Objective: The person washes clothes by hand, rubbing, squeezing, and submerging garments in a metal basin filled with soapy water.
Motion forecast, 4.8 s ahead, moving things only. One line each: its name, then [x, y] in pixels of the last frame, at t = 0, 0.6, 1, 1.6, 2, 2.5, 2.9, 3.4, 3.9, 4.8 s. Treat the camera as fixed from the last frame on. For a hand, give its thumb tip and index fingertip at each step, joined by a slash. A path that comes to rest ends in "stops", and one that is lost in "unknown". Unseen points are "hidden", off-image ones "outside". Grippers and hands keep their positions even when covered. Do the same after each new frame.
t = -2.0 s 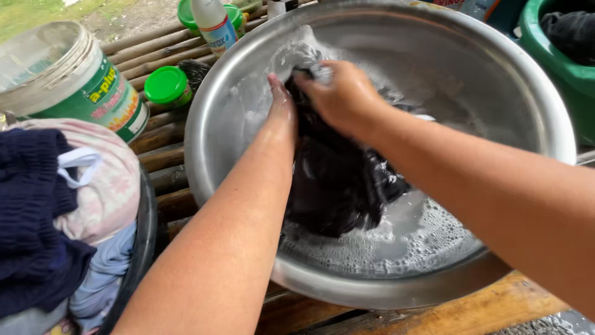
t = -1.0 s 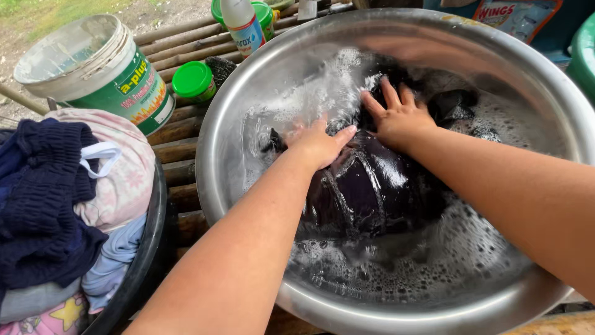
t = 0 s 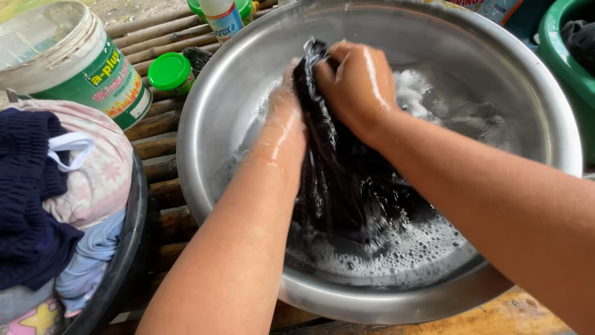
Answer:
wet black garment: [344, 167] [377, 158] [366, 175] [370, 161] [371, 183] [347, 186] [366, 159] [342, 179] [354, 144] [337, 152]
left hand: [282, 52]/[291, 66] [343, 144]/[336, 125] [305, 81]/[280, 96] [273, 67]/[264, 77] [338, 149]/[307, 108] [258, 65]/[306, 60] [287, 64]/[279, 74] [310, 65]/[296, 70] [279, 77]/[257, 84] [268, 52]/[267, 61]
right hand: [319, 65]/[328, 58] [317, 109]/[311, 88] [350, 84]/[353, 80] [346, 48]/[369, 27] [327, 125]/[342, 72] [269, 61]/[291, 74] [339, 21]/[356, 27] [299, 37]/[317, 53] [384, 26]/[405, 4] [332, 35]/[354, 29]

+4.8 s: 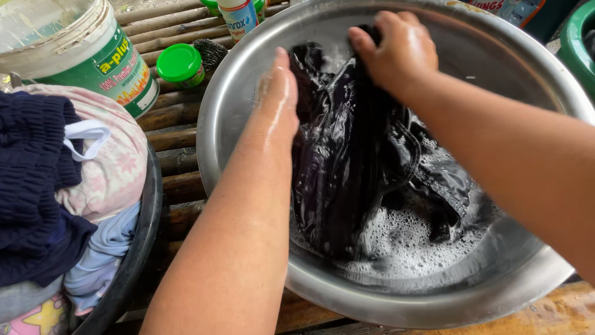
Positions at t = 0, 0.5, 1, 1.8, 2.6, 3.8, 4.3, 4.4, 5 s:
wet black garment: [353, 154] [359, 177] [354, 116] [365, 157] [356, 93] [372, 110] [363, 140] [361, 138] [372, 140]
left hand: [290, 49]/[284, 58] [318, 76]/[303, 97] [279, 26]/[262, 41] [323, 75]/[323, 83] [318, 181]/[340, 126] [292, 50]/[267, 55] [355, 137]/[319, 104] [350, 139]/[321, 110] [343, 114]/[336, 105]
right hand: [356, 34]/[378, 30] [338, 89]/[354, 85] [393, 20]/[427, 3] [342, 65]/[359, 52] [411, 170]/[372, 125] outside/[455, 24] [372, 123]/[385, 83] [372, 124]/[383, 88] [413, 97]/[421, 85]

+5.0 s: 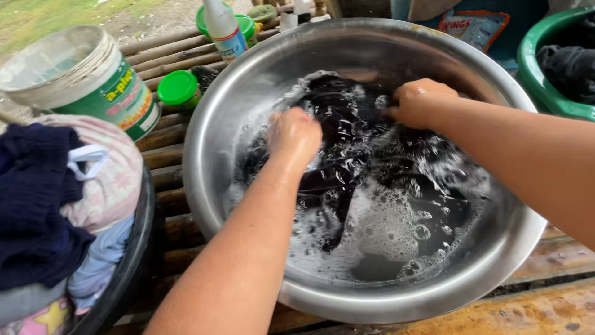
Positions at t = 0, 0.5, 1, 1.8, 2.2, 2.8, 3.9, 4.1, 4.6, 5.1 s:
wet black garment: [349, 149] [352, 158] [338, 180] [326, 151] [341, 160] [337, 150] [351, 154] [355, 165] [336, 181] [331, 140]
left hand: [317, 125]/[313, 117] [305, 99]/[320, 97] [295, 116]/[273, 156] [271, 90]/[222, 103] [340, 147]/[295, 126] [330, 136]/[295, 116] [302, 151]/[288, 152] [329, 94]/[302, 86] [312, 72]/[336, 79] [264, 110]/[239, 99]
right hand: [386, 108]/[395, 96] [337, 79]/[347, 81] [360, 109]/[368, 108] [383, 89]/[398, 62] [348, 145]/[362, 104] [363, 140]/[376, 101] [389, 113]/[413, 126] [381, 106]/[411, 95] [301, 72]/[322, 87] [430, 73]/[432, 43]

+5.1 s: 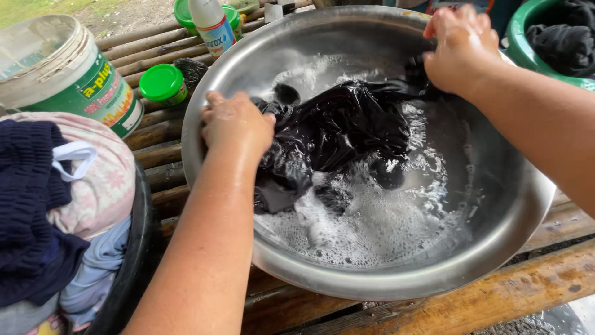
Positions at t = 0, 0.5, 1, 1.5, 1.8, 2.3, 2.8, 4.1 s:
wet black garment: [335, 130] [350, 162] [325, 171] [331, 136] [352, 148] [344, 148] [347, 134] [375, 167]
left hand: [267, 101]/[238, 91] [339, 152]/[305, 115] [296, 75]/[317, 84] [268, 52]/[272, 75] [328, 122]/[310, 93] [309, 76]/[305, 79] [285, 47]/[269, 66] [340, 92]/[306, 114]
right hand: [428, 58]/[428, 29] [379, 124]/[377, 84] [270, 87]/[289, 60] [364, 52]/[382, 32] [353, 103]/[362, 71] [324, 60]/[339, 52] [355, 37]/[374, 46] [352, 118]/[369, 97]

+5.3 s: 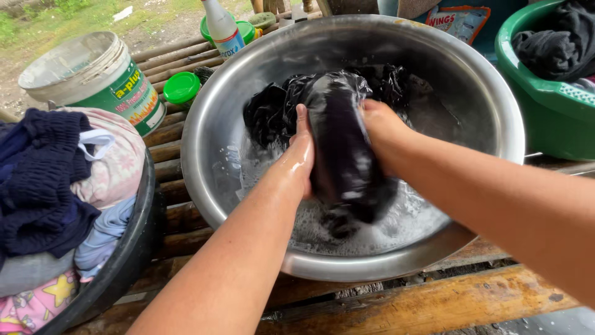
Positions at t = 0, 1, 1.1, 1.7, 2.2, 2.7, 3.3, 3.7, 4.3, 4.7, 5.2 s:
wet black garment: [339, 140] [333, 117] [330, 114] [328, 117] [316, 108] [319, 146] [340, 162] [316, 189] [334, 163] [333, 187] [335, 161]
left hand: [308, 103]/[302, 127] [350, 175]/[318, 115] [351, 185]/[329, 132] [332, 131]/[330, 124] [286, 90]/[301, 90] [298, 127]/[298, 145] [336, 119]/[310, 112] [263, 88]/[300, 101] [294, 105]/[267, 104] [261, 87]/[293, 110] [263, 73]/[249, 73]
right hand: [342, 106]/[332, 122] [380, 177]/[353, 121] [384, 179]/[356, 130] [350, 154]/[354, 101] [343, 59]/[341, 62] [360, 117]/[373, 95] [369, 80]/[386, 83] [259, 74]/[274, 97] [350, 70]/[367, 49] [278, 98]/[293, 93] [324, 52]/[344, 47]

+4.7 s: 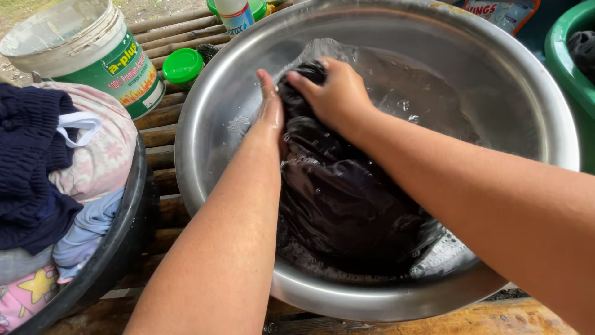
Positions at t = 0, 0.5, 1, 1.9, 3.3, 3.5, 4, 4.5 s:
wet black garment: [344, 186] [349, 158] [372, 185] [353, 170] [373, 172] [382, 187] [359, 188] [368, 175]
left hand: [271, 68]/[306, 96] [275, 53]/[258, 51] [350, 145]/[319, 114] [272, 54]/[271, 64] [332, 106]/[298, 97] [352, 92]/[312, 112] [299, 62]/[313, 75] [310, 74]/[284, 98]
right hand: [290, 83]/[307, 77] [348, 31]/[371, 26] [344, 126]/[363, 77] [336, 43]/[350, 37] [354, 87]/[374, 58] [348, 105]/[366, 81] [305, 34]/[323, 50] [347, 98]/[377, 74]

